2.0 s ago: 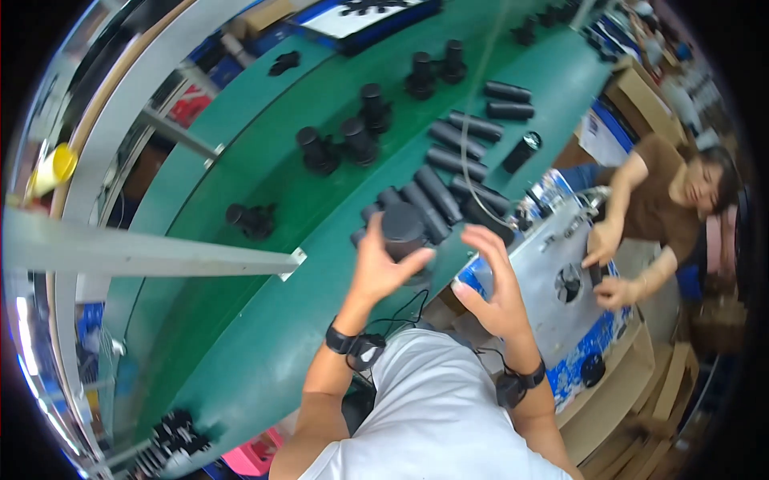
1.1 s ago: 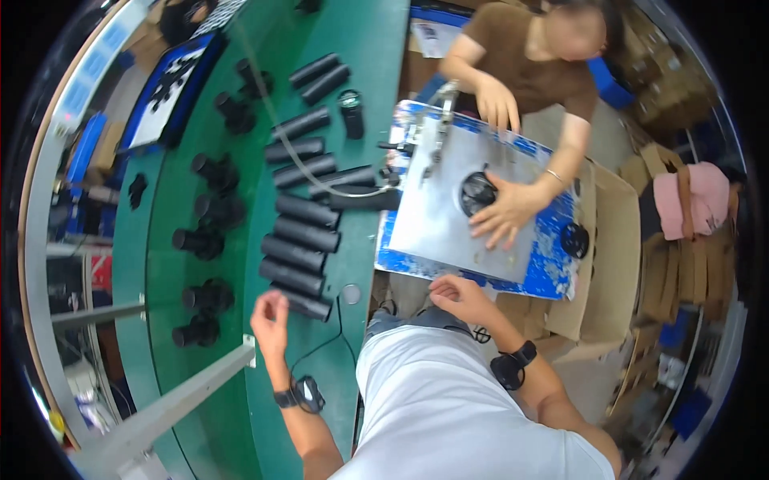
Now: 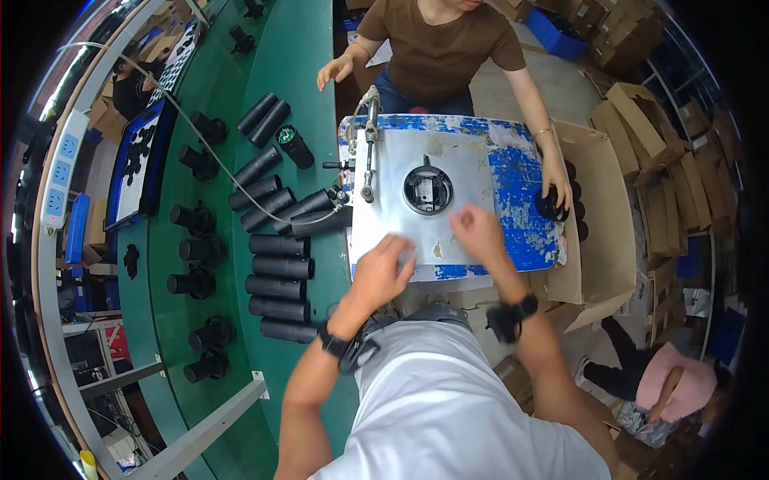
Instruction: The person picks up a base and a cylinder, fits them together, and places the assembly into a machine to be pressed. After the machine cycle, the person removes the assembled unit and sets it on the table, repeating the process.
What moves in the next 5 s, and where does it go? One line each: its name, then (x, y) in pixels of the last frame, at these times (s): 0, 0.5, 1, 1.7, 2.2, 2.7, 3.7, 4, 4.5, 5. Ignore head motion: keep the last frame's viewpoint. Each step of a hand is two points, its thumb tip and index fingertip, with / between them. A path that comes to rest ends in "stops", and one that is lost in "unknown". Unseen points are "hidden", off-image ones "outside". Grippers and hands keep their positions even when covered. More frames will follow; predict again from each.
black perforated cylinder: (290, 331) (290, 331) (290, 331) (297, 337) (377, 273) (444, 171) (441, 177) (447, 180) stops
left hand: (411, 262)/(409, 249) (430, 217)/(422, 207) (423, 230)/(415, 210) (308, 339)/(294, 344) (351, 294)/(382, 279) (390, 288)/(401, 284) (380, 277)/(389, 275) (340, 220)/(346, 217) (339, 164)/(338, 162) (341, 174)/(339, 174)
right hand: (444, 220)/(456, 225) (443, 181)/(448, 175) (445, 186)/(465, 188) (456, 211)/(458, 223) (391, 244)/(357, 226) (435, 180)/(445, 150) (424, 174)/(437, 160) (434, 186)/(436, 163) (431, 191)/(436, 168) (428, 192)/(435, 168)

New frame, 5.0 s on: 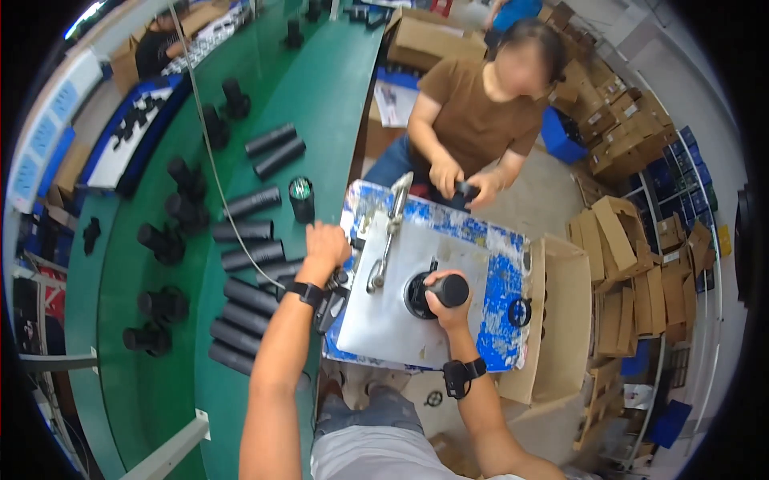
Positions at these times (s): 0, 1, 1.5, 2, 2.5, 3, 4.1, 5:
black perforated cylinder: (445, 292) (155, 394) (156, 373) stops
black perforated cylinder: (233, 359) (233, 359) (233, 359) (233, 359) (233, 359) (233, 359) (241, 354) (457, 325)
black ring base: (423, 295) (172, 387) (171, 379) (171, 370) stops
left hand: (340, 243)/(336, 241) (162, 373)/(150, 383) (186, 369)/(169, 367) (345, 349)/(344, 337) (365, 337)/(367, 324) (410, 313)/(409, 299) (246, 344)/(224, 359) (399, 348)/(408, 344)
right hand: (428, 297)/(441, 276) (344, 386)/(334, 370) (368, 390)/(363, 375) (400, 394)/(398, 383) (416, 381)/(415, 372) (428, 286)/(439, 279) (460, 293)/(460, 301) (462, 334)/(483, 308)

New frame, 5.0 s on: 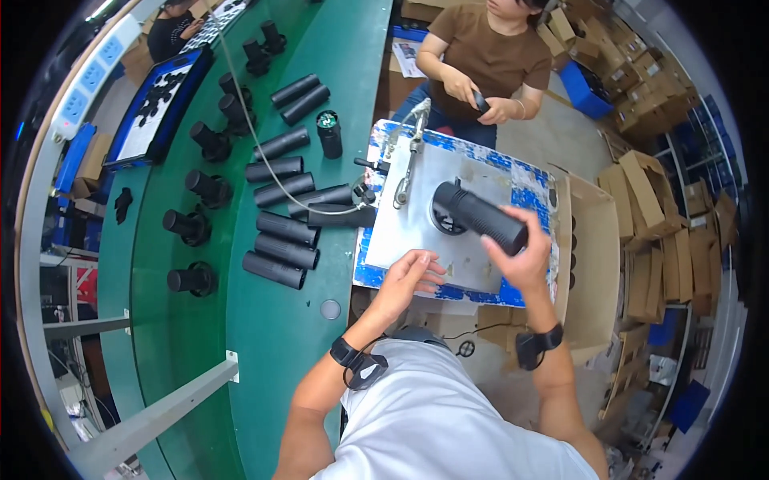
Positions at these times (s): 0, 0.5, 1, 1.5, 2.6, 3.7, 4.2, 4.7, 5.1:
black perforated cylinder: (481, 217) (464, 191) (467, 195) (467, 203) (431, 223) (187, 282) stops
black perforated cylinder: (274, 270) (274, 270) (274, 270) (274, 270) (274, 270) (274, 270) (271, 282) (382, 292) (444, 271)
black ring base: (449, 214) (449, 214) (449, 214) (449, 214) (399, 235) (201, 281) stops
left hand: (428, 259)/(436, 259) (426, 279)/(430, 278) (412, 259)/(419, 254) (369, 189)/(371, 186) (378, 237)/(365, 198) (250, 268)/(231, 273) (271, 279)/(259, 279) (355, 280)/(398, 277) (400, 276)/(437, 288)
right hand: (488, 240)/(507, 211) (462, 204)/(475, 182) (461, 205)/(465, 182) (458, 207)/(470, 189) (425, 267)/(422, 198) (418, 308)/(415, 295) (417, 304)/(413, 293) (399, 267)/(377, 256) (479, 249)/(450, 225)

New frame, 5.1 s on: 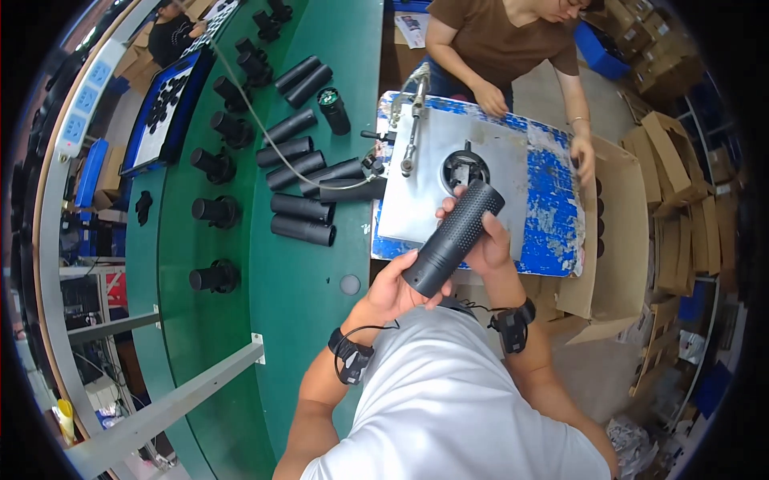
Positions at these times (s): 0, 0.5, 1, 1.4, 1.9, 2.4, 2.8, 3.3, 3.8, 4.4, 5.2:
black perforated cylinder: (453, 239) (500, 158) (503, 165) (502, 153) (487, 159) (474, 158) (473, 164) (478, 167) (477, 165) (429, 140) (195, 282)
black ring base: (465, 173) (462, 177) (468, 177) (470, 178) (461, 178) (461, 178) (461, 178) (461, 178) (461, 178) (383, 147) (218, 282)
left hand: (409, 246)/(449, 257) (457, 206)/(459, 183) (466, 207)/(456, 196) (462, 208)/(460, 191) (428, 220)/(432, 210) (432, 225)/(436, 216) (431, 224)/(435, 216) (377, 142)/(380, 138) (371, 147)/(371, 145) (355, 196)/(332, 150) (204, 271)/(186, 288)
right hand: (487, 212)/(457, 190) (476, 168)/(503, 131) (476, 175)/(495, 135) (478, 166)/(499, 129) (473, 155)/(494, 139) (469, 179)/(467, 153) (463, 173)/(472, 149) (466, 184)/(470, 159) (467, 182)/(469, 156) (429, 190)/(412, 131) (431, 271)/(427, 253)

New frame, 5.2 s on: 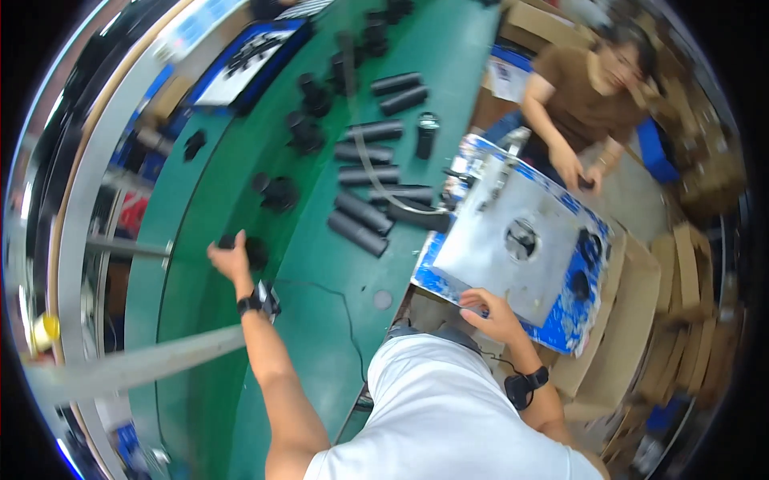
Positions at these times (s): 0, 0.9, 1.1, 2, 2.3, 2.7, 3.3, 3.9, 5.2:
black perforated cylinder: (234, 248) (258, 195) stops
black perforated cylinder: (357, 234) (357, 234) (357, 234) (357, 234) (357, 234) (357, 234) (357, 234) (357, 234) (430, 281)
black ring base: (251, 254) (271, 198) stops
left hand: (235, 237)/(209, 246) (444, 269)/(443, 247) (439, 268)/(440, 245) (440, 269)/(440, 246) (439, 269)/(440, 246) (439, 269)/(441, 245) (451, 267)/(457, 250) (506, 265)/(502, 251) (412, 279)/(430, 270)
right hand: (465, 312)/(466, 295) (516, 295)/(517, 301) (515, 292)/(517, 299) (514, 292)/(515, 300) (514, 293)/(515, 300) (515, 293)/(516, 300) (513, 283)/(517, 291) (528, 235)/(532, 231) (486, 271)/(470, 258)

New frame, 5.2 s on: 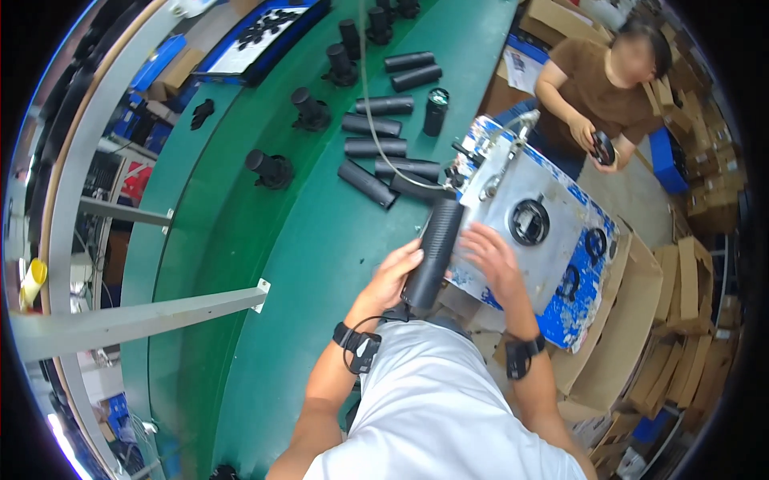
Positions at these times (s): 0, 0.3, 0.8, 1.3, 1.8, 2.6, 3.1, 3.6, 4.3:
black perforated cylinder: (434, 254) (495, 256) (530, 282) (563, 232) (549, 214) (546, 221) (547, 220) (586, 149) (442, 165)
black ring base: (529, 222) (529, 222) (529, 222) (529, 222) (529, 222) (529, 222) (529, 222) (546, 169) (407, 215)
left hand: (415, 249)/(435, 243) (454, 279)/(468, 258) (490, 297)/(495, 259) (484, 256)/(490, 242) (482, 254)/(488, 245) (464, 159)/(465, 155) (462, 153)/(451, 156) (478, 183)/(481, 133) (400, 255)/(406, 188)
right hand: (492, 248)/(477, 234) (528, 261)/(513, 217) (562, 304)/(572, 268) (570, 236)/(587, 221) (536, 206)/(559, 197) (535, 216)/(552, 203) (535, 216)/(553, 202) (612, 144)/(613, 103) (403, 164)/(429, 74)

